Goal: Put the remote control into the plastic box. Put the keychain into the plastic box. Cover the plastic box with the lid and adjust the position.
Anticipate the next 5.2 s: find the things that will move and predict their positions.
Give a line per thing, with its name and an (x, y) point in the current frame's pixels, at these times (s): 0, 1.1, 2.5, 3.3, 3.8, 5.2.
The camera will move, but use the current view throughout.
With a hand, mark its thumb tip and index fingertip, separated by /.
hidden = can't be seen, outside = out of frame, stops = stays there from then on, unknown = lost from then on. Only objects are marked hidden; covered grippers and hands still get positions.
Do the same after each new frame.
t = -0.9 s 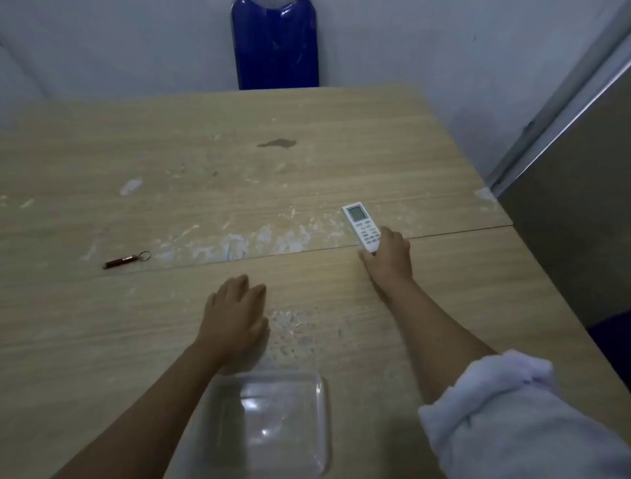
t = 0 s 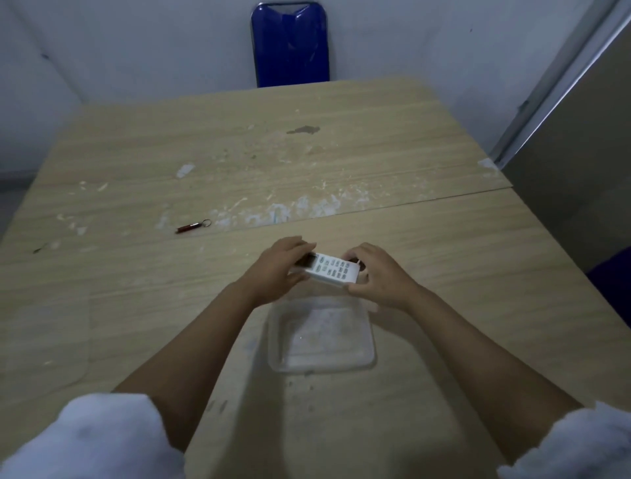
white remote control: (328, 268) (329, 346) hidden (320, 349) stops
red keychain: (192, 227) (192, 227) (185, 229) (264, 254) (316, 320) (316, 331)
left hand: (307, 277)/(312, 242) (311, 357)/(313, 327) (162, 271)/(160, 257) (220, 298)/(221, 285) (267, 321)/(268, 305) (56, 367)/(28, 352)
right hand: (345, 286)/(343, 263) (363, 312)/(357, 319) (194, 232)/(185, 228) (271, 256)/(264, 250) (326, 320)/(316, 313) (188, 378)/(209, 329)

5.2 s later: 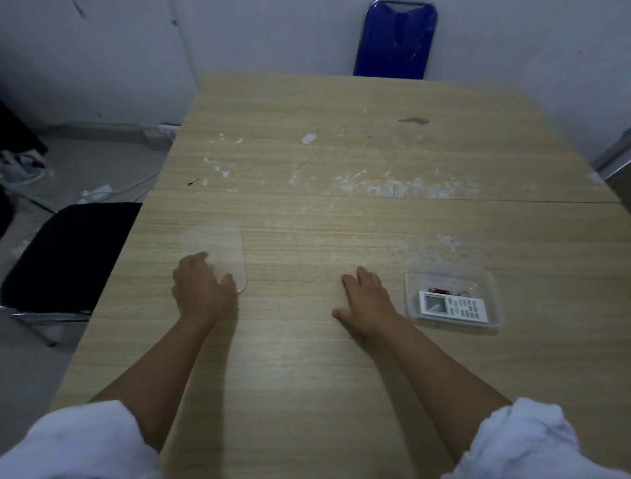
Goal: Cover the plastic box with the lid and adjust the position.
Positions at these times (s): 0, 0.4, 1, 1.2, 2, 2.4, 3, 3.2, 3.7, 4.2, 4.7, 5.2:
white remote control: (453, 307) (453, 307) (453, 307) (453, 307) (453, 307) (453, 307) (453, 307) (453, 307) (453, 307) (453, 307) (462, 297) (541, 235)
red keychain: (446, 291) (446, 291) (446, 291) (446, 291) (446, 291) (446, 291) (446, 291) (446, 291) (446, 291) (446, 291) (454, 282) (528, 224)
clear plastic lid: (214, 259) (223, 259) (370, 238) (412, 240) (445, 287) (442, 291) (440, 290) (443, 291) (439, 291) (439, 289) (448, 283) (519, 227)
clear plastic box: (453, 296) (453, 296) (453, 296) (453, 296) (453, 296) (453, 296) (453, 296) (453, 296) (453, 296) (453, 296) (463, 286) (542, 225)
left hand: (229, 276)/(205, 260) (233, 281)/(184, 262) (339, 242)/(348, 234) (386, 248)/(399, 242) (420, 286)/(409, 269) (412, 289)/(409, 277) (437, 289)/(418, 257) (462, 296)/(416, 259) (468, 310)/(425, 257) (458, 299)/(426, 251) (420, 280)/(414, 274) (501, 239)/(499, 225)
right hand: (333, 308)/(345, 273) (336, 309)/(347, 275) (424, 209)/(414, 218) (455, 219)/(448, 230) (506, 304)/(504, 297) (506, 309)/(497, 302) (468, 298)/(483, 268) (468, 298)/(484, 268) (466, 297)/(469, 262) (466, 287)/(473, 259) (507, 290)/(499, 299) (578, 239)/(562, 231)

